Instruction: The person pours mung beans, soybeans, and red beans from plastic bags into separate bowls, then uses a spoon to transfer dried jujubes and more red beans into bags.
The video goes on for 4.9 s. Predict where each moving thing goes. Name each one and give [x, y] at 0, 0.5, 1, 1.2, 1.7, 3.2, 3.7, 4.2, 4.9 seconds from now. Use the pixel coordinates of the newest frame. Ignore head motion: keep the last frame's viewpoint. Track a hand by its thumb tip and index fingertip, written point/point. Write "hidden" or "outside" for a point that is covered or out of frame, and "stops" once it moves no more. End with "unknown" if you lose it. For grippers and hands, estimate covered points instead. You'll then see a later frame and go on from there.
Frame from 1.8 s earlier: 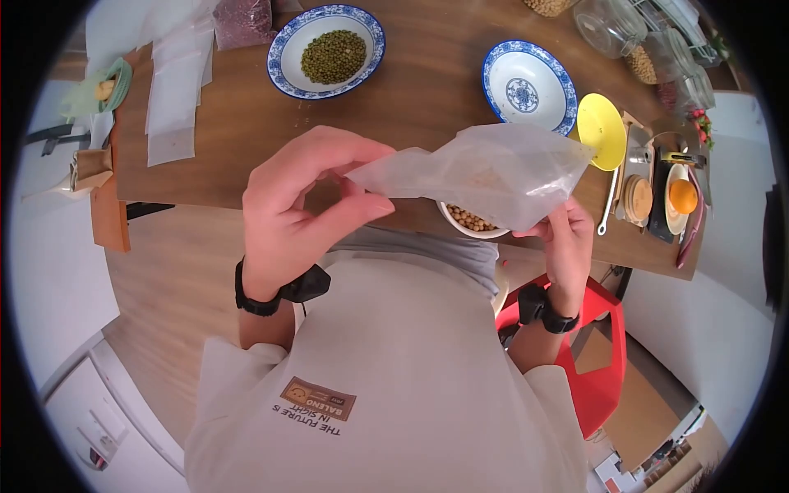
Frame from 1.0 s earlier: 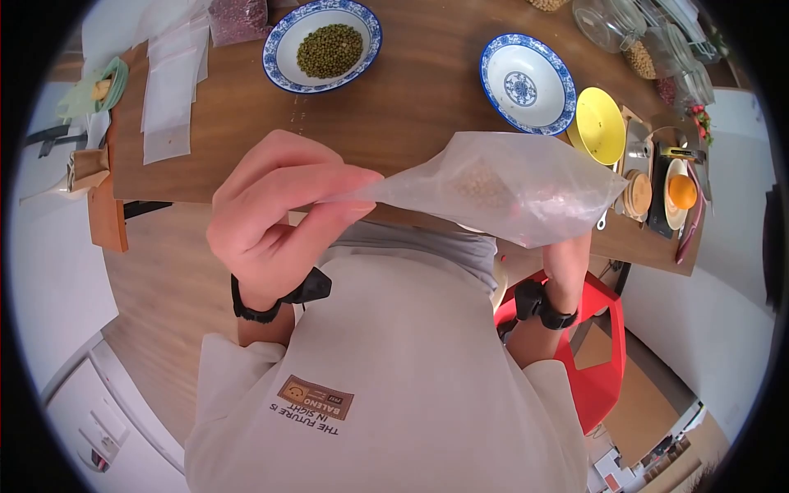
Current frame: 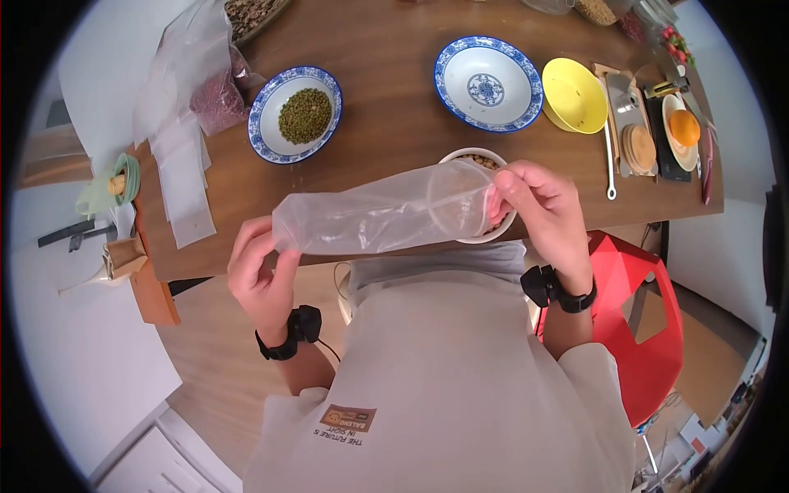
empty clear zip bag: [385, 212] [403, 233] [388, 223] [380, 222] [396, 192] [379, 173] [384, 182] [169, 203] [176, 205]
left hand: [298, 246]/[285, 230] [310, 260]/[297, 254] [313, 256]/[286, 218] [278, 248]/[268, 217] [284, 209]/[294, 204] [258, 177]/[275, 169] [305, 196]/[318, 190] [156, 254]/[166, 244] [208, 216]/[170, 200]
right hand: [502, 177]/[486, 193] [518, 197]/[503, 212] [502, 187]/[488, 199] [492, 185]/[476, 195] [512, 142]/[499, 143] [472, 150]/[470, 147] [485, 144]/[488, 173] [534, 139]/[521, 168] [555, 160]/[544, 185]

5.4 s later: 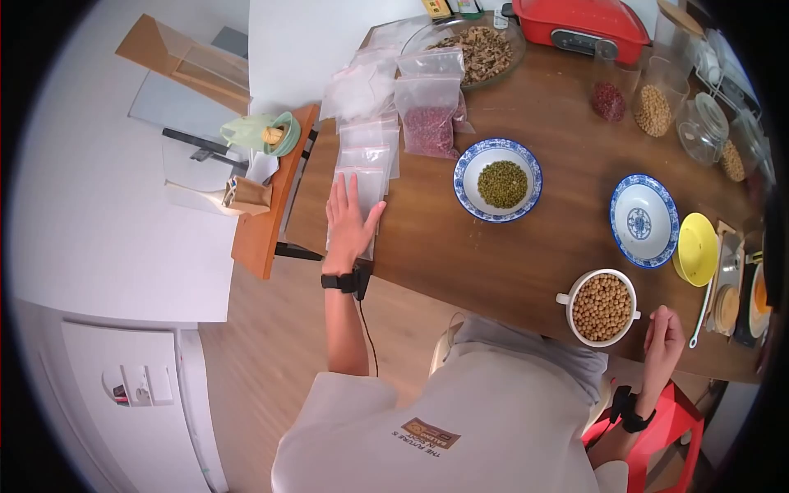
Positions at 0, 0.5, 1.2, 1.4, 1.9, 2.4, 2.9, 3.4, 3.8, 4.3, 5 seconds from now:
white two-handled bowl of soybeans: [602, 308] [602, 308] [576, 284] [576, 257] [575, 216] [578, 202] stops
blue and white patterned bowl: [644, 221] [644, 221] [644, 221] [644, 221] [644, 221] [644, 221] [644, 221] [645, 225] [637, 284] [592, 306] [592, 305]
left hand: [381, 207]/[352, 176] [380, 208]/[357, 178] [537, 296]/[547, 266] [532, 288]/[541, 255] [539, 289]/[552, 252] [543, 286]/[554, 251] [523, 288]/[534, 258] [525, 296]/[539, 275] [530, 298]/[543, 279] [549, 311]/[561, 281] [543, 342]/[554, 293]
right hand: [663, 309]/[651, 320] [635, 322]/[636, 309] [592, 325]/[595, 320] [584, 307]/[583, 304] [583, 264]/[578, 263] [588, 250]/[583, 246] [646, 273]/[625, 277] [665, 268]/[655, 261] [665, 314]/[654, 310] [641, 303]/[629, 292] [642, 292]/[632, 282]

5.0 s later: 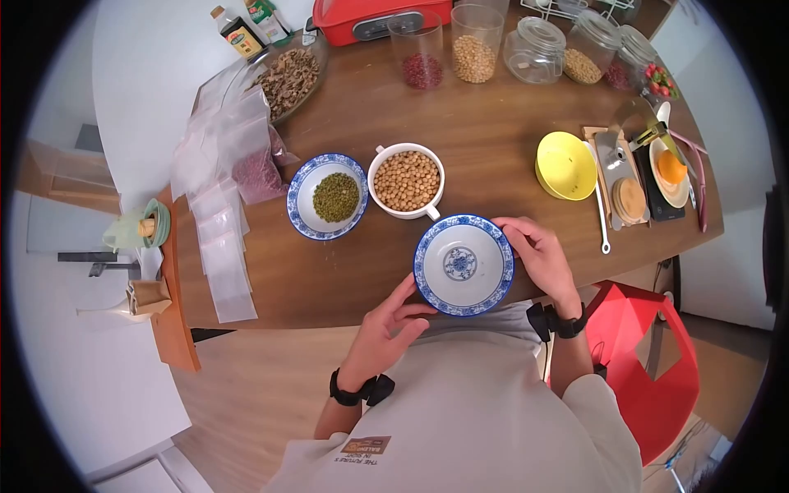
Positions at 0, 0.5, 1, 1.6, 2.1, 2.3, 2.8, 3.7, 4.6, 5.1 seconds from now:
clear zip bag for red beans: [251, 164] [251, 164] [254, 162] [209, 219] [330, 301] [363, 296] [378, 300] [376, 308] [362, 307] [378, 277]
left hand: [424, 320]/[414, 271] [304, 241]/[303, 222] [232, 139]/[230, 130] [178, 225]/[184, 228] [302, 309]/[308, 302] [345, 306]/[356, 309] [366, 309]/[377, 316] [355, 316]/[347, 329] [322, 306]/[317, 318] [368, 364]/[344, 283]
right hand: [507, 228]/[493, 224] [524, 225]/[510, 225] [557, 245]/[543, 240] [538, 256]/[523, 251] [393, 333]/[383, 323] [382, 329]/[377, 312] [382, 320]/[386, 310] [400, 331]/[415, 331] [386, 346]/[384, 341] [349, 331]/[347, 323]

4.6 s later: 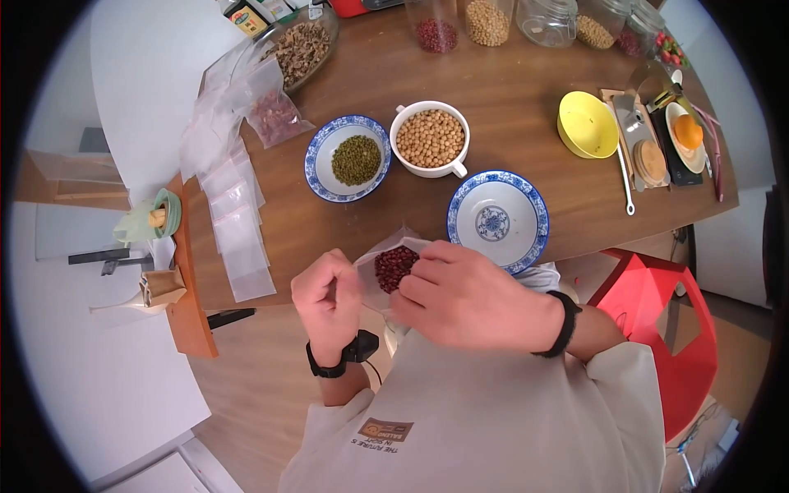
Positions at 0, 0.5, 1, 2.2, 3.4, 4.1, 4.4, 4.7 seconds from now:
clear zip bag for red beans: [392, 271] [404, 241] [429, 244] [434, 254] [444, 252] [443, 252] [442, 248] [448, 242]
left hand: [352, 270]/[348, 283] [402, 331]/[373, 246] [428, 303]/[402, 238] [426, 292]/[403, 243] [418, 291]/[402, 244] [411, 289]/[396, 242] [410, 284]/[394, 238] [417, 277]/[400, 231]
right hand: [424, 310]/[422, 303] [388, 292]/[388, 281] [416, 290]/[425, 274] [505, 215]/[503, 227] [513, 211]/[506, 222] [510, 209]/[502, 219] [511, 206]/[502, 217] [518, 202]/[509, 214]

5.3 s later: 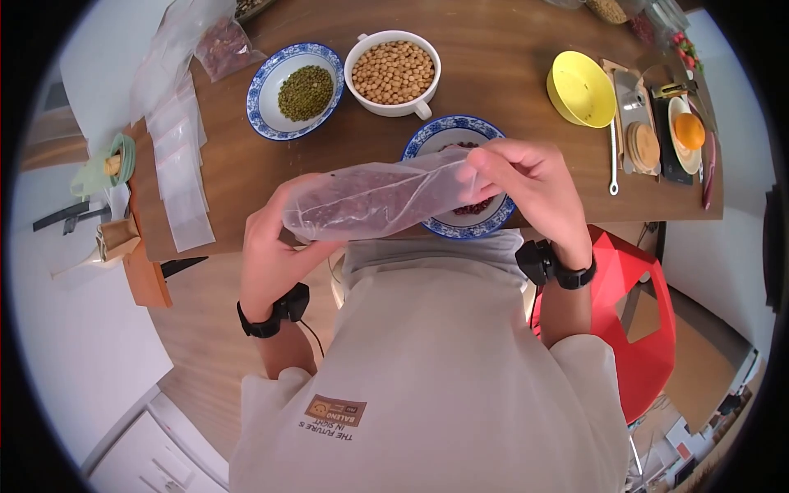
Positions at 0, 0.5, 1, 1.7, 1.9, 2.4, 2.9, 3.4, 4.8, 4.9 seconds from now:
clear zip bag for red beans: [382, 198] [407, 179] [381, 186] [402, 179] [381, 177] [410, 167] [385, 162] [418, 163] [402, 157] [416, 156]
left hand: [344, 236]/[327, 183] [366, 214]/[354, 163] [341, 221]/[327, 172] [359, 204]/[350, 158] [335, 208]/[323, 165] [361, 185]/[352, 144] [331, 183]/[325, 142] [367, 173]/[362, 135] [349, 159]/[342, 120] [365, 156]/[357, 118]
right hand: [476, 155]/[465, 171] [502, 147]/[488, 164] [477, 140]/[464, 165] [497, 146]/[482, 169] [482, 139]/[465, 163] [511, 142]/[491, 164] [490, 131]/[471, 156] [517, 144]/[497, 168] [505, 142]/[487, 171] [518, 145]/[500, 173]

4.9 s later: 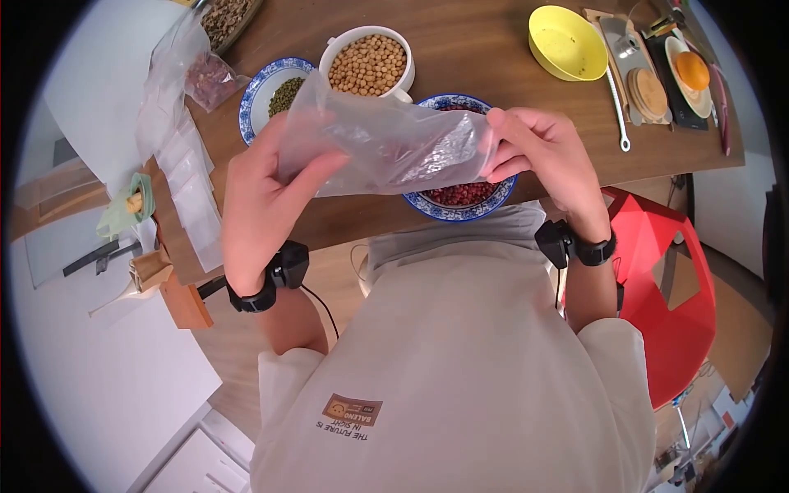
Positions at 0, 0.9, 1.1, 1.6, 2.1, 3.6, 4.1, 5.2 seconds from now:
clear zip bag for red beans: [388, 145] [397, 141] [395, 141] [380, 141] [372, 141] [367, 122] [364, 131] [362, 123]
left hand: [337, 157]/[323, 122] [349, 156]/[332, 121] [351, 158]/[331, 125] [331, 161]/[311, 122] [328, 164]/[305, 121] [254, 169]/[257, 131] [263, 183]/[262, 157] [252, 170]/[251, 150]
right hand: [495, 112]/[485, 146] [509, 114]/[497, 146] [512, 111]/[496, 144] [500, 111]/[487, 145] [496, 108]/[484, 143] [510, 99]/[482, 125] [499, 110]/[478, 132] [499, 115]/[480, 134]

